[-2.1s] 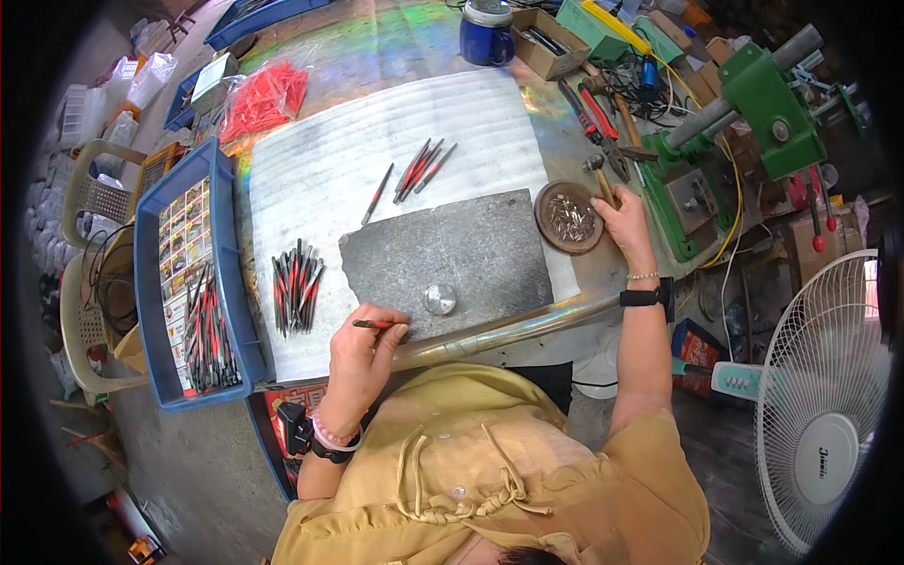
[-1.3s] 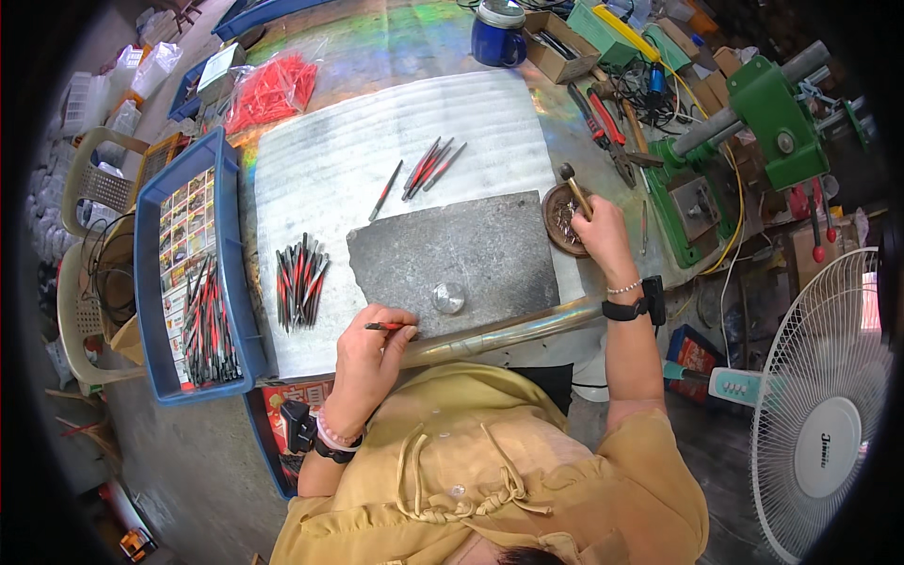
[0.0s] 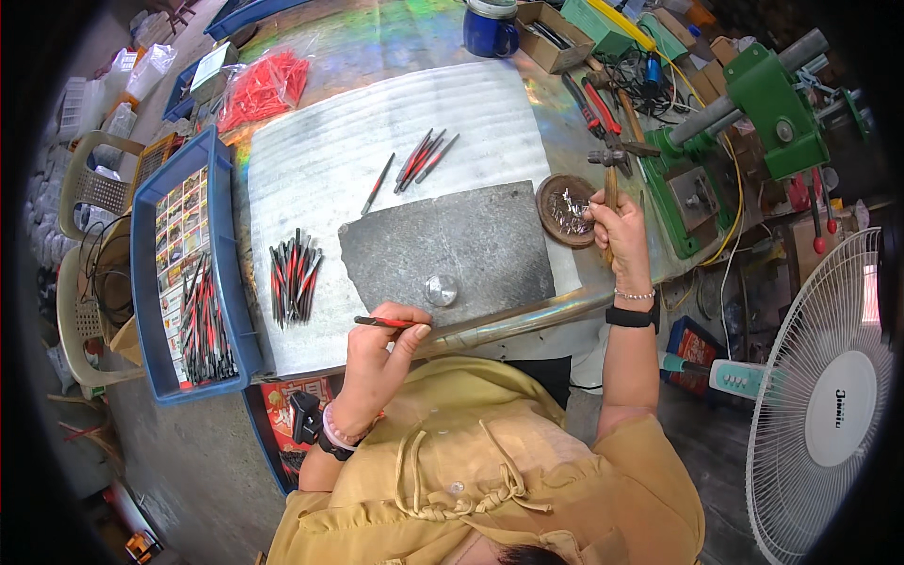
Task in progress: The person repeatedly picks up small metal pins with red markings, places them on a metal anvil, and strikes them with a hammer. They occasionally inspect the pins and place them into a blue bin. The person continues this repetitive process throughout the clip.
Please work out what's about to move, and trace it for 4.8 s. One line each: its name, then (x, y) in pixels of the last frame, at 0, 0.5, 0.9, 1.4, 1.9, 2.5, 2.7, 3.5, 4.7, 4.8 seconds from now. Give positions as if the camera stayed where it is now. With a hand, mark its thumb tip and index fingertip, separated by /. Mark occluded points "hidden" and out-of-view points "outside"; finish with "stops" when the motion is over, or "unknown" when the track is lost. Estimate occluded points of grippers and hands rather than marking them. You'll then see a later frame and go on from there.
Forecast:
ball-peen hammer with wooden handle: (610, 185) (614, 183) (511, 247) (524, 246) (493, 271) (516, 258) (508, 264) (477, 295) (470, 255) (478, 250)
red and black metal pin tool: (384, 321) (387, 322) (414, 330) (392, 330) (401, 327) (393, 315) (397, 306) (399, 310) (356, 291) (359, 288)
right hand: (594, 204)/(596, 197) (590, 206)/(589, 198) (486, 279)/(485, 260) (489, 288)/(486, 261) (475, 303)/(472, 277) (479, 294)/(482, 288) (472, 300)/(475, 297) (447, 306)/(451, 308) (458, 286)/(466, 257) (465, 281)/(473, 257)

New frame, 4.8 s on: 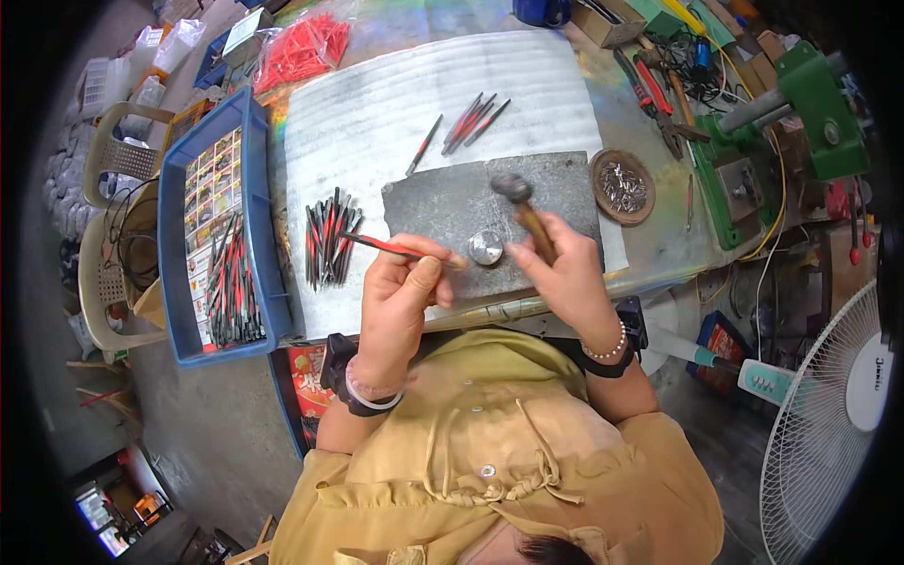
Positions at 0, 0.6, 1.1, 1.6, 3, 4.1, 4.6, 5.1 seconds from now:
ball-peen hammer with wooden handle: (528, 219) (549, 222) (548, 222) (568, 233) (582, 295) (523, 257) (555, 233) (551, 234)
red and black metal pin tool: (403, 250) (441, 242) (445, 240) (492, 269) hidden (435, 262) (447, 240) (468, 257)
left hand: (432, 255)/(440, 251) (475, 250)/(479, 250) (477, 249)/(480, 249) (483, 271)/(497, 258) (479, 272)/(498, 257) (463, 276)/(476, 274) (476, 253)/(482, 250) (481, 257)/(485, 254)
right hand: (513, 250)/(522, 225) (528, 249)/(528, 236) (530, 248)/(529, 239) (530, 264)/(528, 245) (600, 368)/(611, 320) (504, 300)/(505, 295) (541, 254)/(543, 250) (538, 256)/(539, 249)

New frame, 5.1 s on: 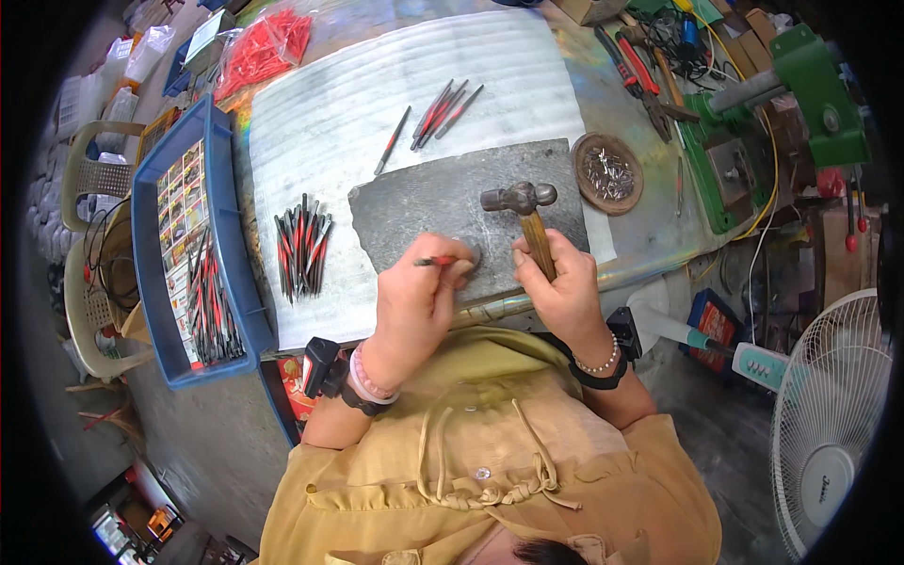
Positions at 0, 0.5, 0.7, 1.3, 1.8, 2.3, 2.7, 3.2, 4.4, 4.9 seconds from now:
ball-peen hammer with wooden handle: (533, 230) (531, 230) (532, 231) (616, 336) (550, 273) (493, 260) (554, 230) (537, 227) (638, 171) (614, 153)
red and black metal pin tool: (444, 261) (441, 257) (478, 283) (427, 268) (375, 253) (382, 280) (371, 245) (406, 226) (424, 221) (424, 221)
red and black metal pin tool: (393, 140) (393, 140) (393, 140) (393, 140) (393, 140) (393, 140) (393, 140) (393, 140) (359, 276) (372, 291)
left hand: (458, 261)/(462, 258) (458, 263)/(462, 257) (459, 274)/(476, 261) (455, 279)/(478, 261) (411, 257)/(430, 252) (425, 286)/(444, 281) (417, 260)/(424, 253) (423, 255)/(397, 210) (349, 276)/(337, 269) (372, 293)/(368, 286)
right hand: (519, 254)/(520, 246) (519, 256)/(522, 245) (518, 259)/(522, 241) (569, 334)/(557, 280) (524, 308)/(519, 281) (470, 304)/(474, 302) (529, 257)/(528, 256) (522, 253)/(521, 249) (624, 189)/(633, 187) (614, 172)/(622, 174)

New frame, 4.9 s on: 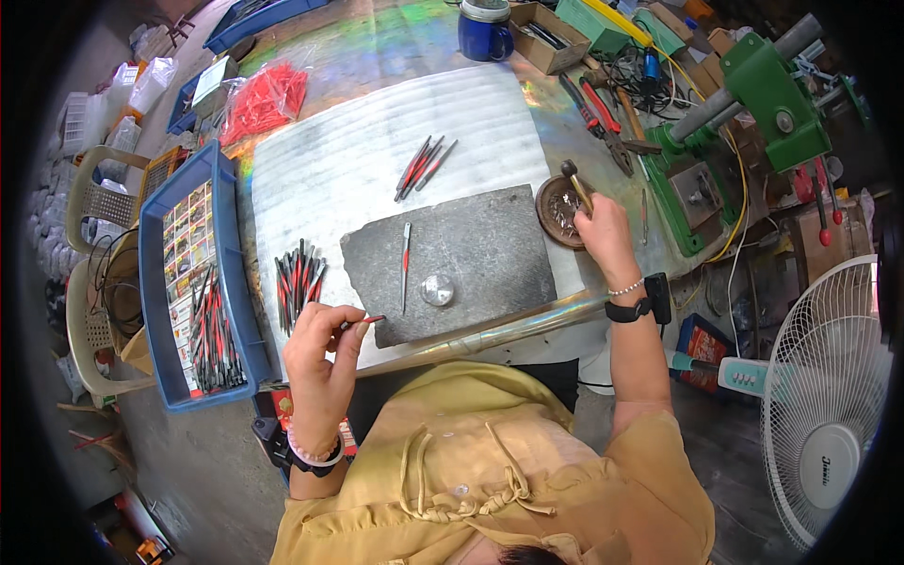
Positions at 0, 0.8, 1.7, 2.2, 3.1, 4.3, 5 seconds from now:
ball-peen hammer with wooden handle: (581, 192) (557, 239) (496, 273) (466, 306) (494, 256) (488, 262) (504, 277)
red and black metal pin tool: (360, 322) (380, 298) (407, 305) (396, 306) (393, 286) (401, 280) (452, 309)
left hand: (360, 323)/(358, 318) (392, 305)/(404, 300) (406, 304)/(422, 298) (401, 304)/(417, 299) (416, 291)/(423, 291) (421, 285)/(426, 284) (434, 310)/(450, 289)
right hand: (581, 210)/(590, 212) (532, 277)/(532, 273) (456, 307)/(460, 303) (439, 321)/(450, 301) (473, 284)/(473, 269) (473, 286)/(471, 273) (464, 305)/(466, 288)

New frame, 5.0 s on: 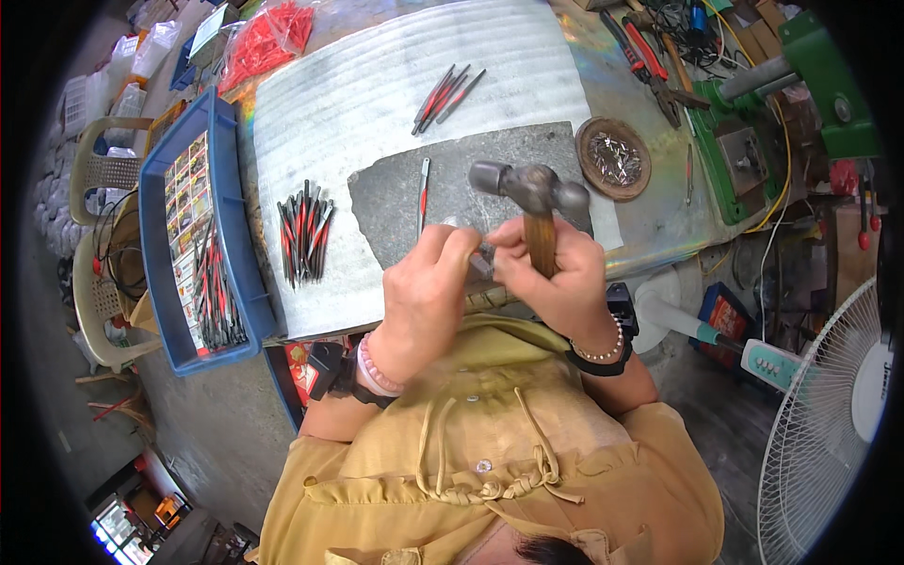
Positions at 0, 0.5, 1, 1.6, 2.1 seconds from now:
ball-peen hammer with wooden handle: (540, 227) (542, 256) (560, 308) (556, 294) (591, 268)
red and black metal pin tool: (476, 261) hidden hidden hidden (392, 226)
left hand: (455, 260)/(475, 238) (465, 250)/(470, 239) (453, 250)/(473, 236) (454, 257)/(474, 239) (427, 246)/(442, 249)
right hand: (491, 258)/(493, 237) (529, 294)/(530, 232) (591, 333)/(576, 282) (573, 346)/(567, 297) (566, 312)/(561, 262)

